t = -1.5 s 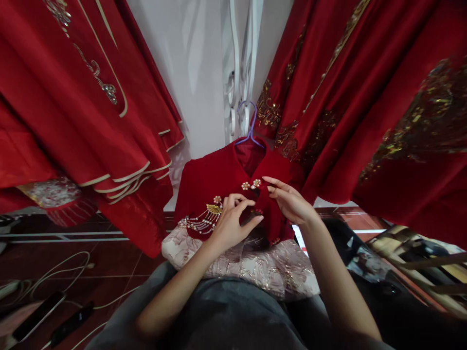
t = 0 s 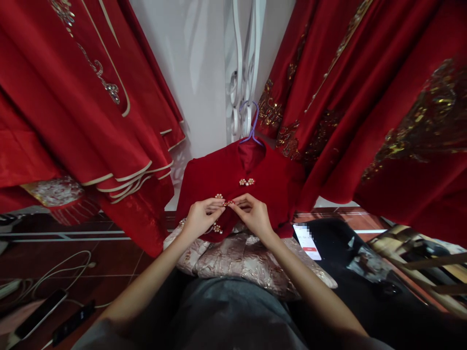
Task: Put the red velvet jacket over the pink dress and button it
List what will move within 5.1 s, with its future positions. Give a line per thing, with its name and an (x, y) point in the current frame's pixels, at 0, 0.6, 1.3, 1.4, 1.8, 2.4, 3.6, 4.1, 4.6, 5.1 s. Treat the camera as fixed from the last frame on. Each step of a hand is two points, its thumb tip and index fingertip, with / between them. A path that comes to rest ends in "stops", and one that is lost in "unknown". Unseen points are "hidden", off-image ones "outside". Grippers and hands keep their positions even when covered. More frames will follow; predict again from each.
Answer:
left hand: (225, 209)/(225, 202) (223, 206)/(223, 202) (220, 230)/(223, 231) (219, 229)/(222, 230) (221, 232)/(222, 231) (220, 229)/(221, 229) (220, 230)/(219, 229) (222, 230)/(220, 228) (222, 227)/(221, 227) (222, 203)/(224, 202)
right hand: (232, 204)/(233, 204) (232, 204)/(231, 203) (249, 228)/(249, 220) (250, 226)/(247, 220) (227, 228)/(229, 223) (227, 226)/(224, 222) (233, 227)/(230, 221) (226, 231)/(229, 225) (229, 231)/(231, 225) (249, 233)/(250, 225)

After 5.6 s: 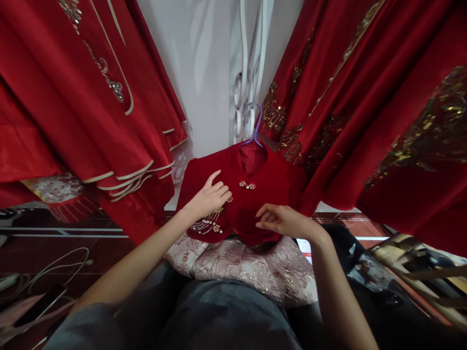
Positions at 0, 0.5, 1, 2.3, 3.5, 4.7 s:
red velvet jacket: (239, 194) (243, 201) (241, 206) (201, 191) stops
pink brocade dress: (241, 264) (241, 264) (241, 264) (240, 238) (243, 244) (249, 247)
left hand: (225, 196)/(230, 200) (247, 185)/(246, 184) (252, 186)/(251, 188) (200, 157)/(203, 152) (220, 200)/(225, 203) (262, 210)/(263, 211)
right hand: (257, 225)/(257, 220) (259, 224)/(259, 220) (262, 225)/(263, 222) (286, 175)/(295, 174) (301, 195)/(297, 195) (304, 165)/(298, 163)

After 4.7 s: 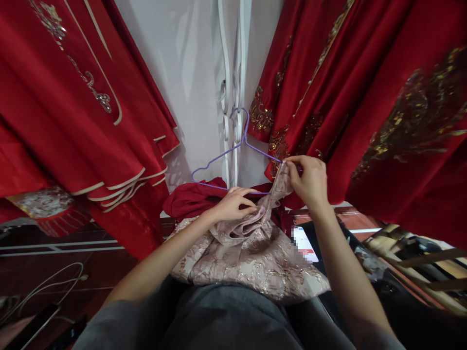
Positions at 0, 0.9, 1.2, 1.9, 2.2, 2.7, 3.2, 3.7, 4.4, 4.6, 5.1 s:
red velvet jacket: (196, 198) (196, 198) (196, 198) (196, 198) (196, 198) (196, 198) (175, 194) (227, 169) (231, 170) (236, 167) (236, 166)
pink brocade dress: (244, 248) (236, 242) (236, 241) (235, 242) (235, 241) (234, 243) (235, 240) (233, 242) (233, 242) (234, 243) (234, 267)
left hand: (256, 211)/(257, 211) (171, 186)/(171, 187) (177, 174)/(178, 173) (167, 181)/(169, 183) (183, 163)/(185, 163) (191, 151)/(193, 156) (198, 161)/(197, 160) (206, 159)/(201, 159) (206, 159)/(209, 150) (204, 158)/(203, 155) (189, 141)/(186, 141)
right hand: (292, 164)/(286, 163) (279, 164)/(279, 162) (280, 164)/(279, 162) (280, 164)/(280, 162) (280, 164)/(279, 162) (278, 165)/(277, 164) (279, 165)/(278, 164) (270, 154)/(274, 175) (258, 166)/(263, 166) (269, 161)/(271, 153) (304, 163)/(299, 150)

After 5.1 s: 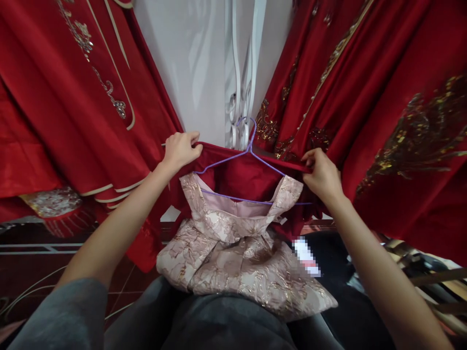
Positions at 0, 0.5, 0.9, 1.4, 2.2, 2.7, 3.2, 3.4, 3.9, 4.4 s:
red velvet jacket: (244, 175) (244, 181) (242, 181) (239, 196) stops
left hand: (197, 147)/(195, 147) (183, 167)/(176, 156) (199, 188)/(197, 181) (236, 200)/(232, 193) (238, 202)/(238, 201) (237, 202)/(239, 201) (245, 203)/(244, 203) (245, 204)/(244, 202) (245, 203)/(245, 205) (246, 212)/(248, 199)
right hand: (309, 174)/(304, 161) (308, 191)/(319, 189) (273, 196)/(283, 203) (244, 203)/(250, 202) (248, 203)/(248, 199) (248, 204)/(248, 201) (251, 203)/(250, 197) (250, 203)/(251, 195) (251, 203)/(252, 193) (250, 213)/(247, 188)

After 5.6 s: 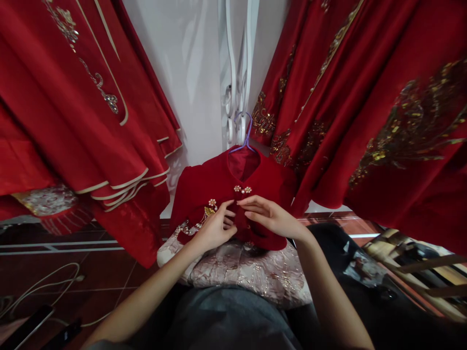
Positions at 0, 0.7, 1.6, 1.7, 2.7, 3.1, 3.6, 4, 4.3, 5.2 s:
left hand: (239, 229)/(237, 204) (226, 215)/(221, 212) (213, 209)/(220, 203) (212, 209)/(219, 206) (213, 209)/(219, 202) stops
right hand: (248, 214)/(239, 205) (232, 216)/(233, 210) (228, 216)/(234, 205) (228, 217)/(231, 206) (228, 206)/(223, 203) (226, 210)/(224, 199) (224, 205)/(224, 194) stops

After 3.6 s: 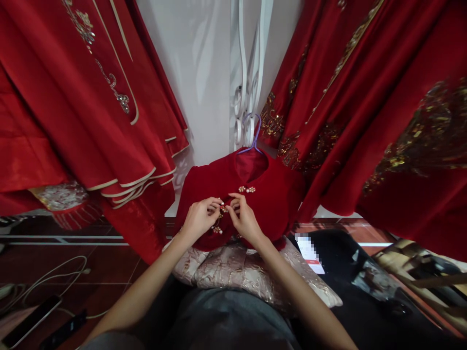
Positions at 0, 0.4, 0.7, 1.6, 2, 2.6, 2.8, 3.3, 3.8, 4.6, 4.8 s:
left hand: (220, 209)/(224, 204) (224, 210)/(222, 205) (225, 210)/(222, 207) (221, 210)/(223, 206) (219, 208)/(221, 205) (216, 240)/(221, 238) (217, 235)/(220, 235) (222, 233)/(220, 233) (223, 236)/(220, 233) (216, 232)/(218, 236) (217, 232)/(218, 236)
right hand: (229, 206)/(230, 195) (230, 206)/(228, 196) (231, 206)/(229, 196) (229, 206)/(227, 197) (228, 205)/(226, 199) (241, 239)/(241, 233) (239, 239)/(243, 233) (227, 229)/(226, 228) stops

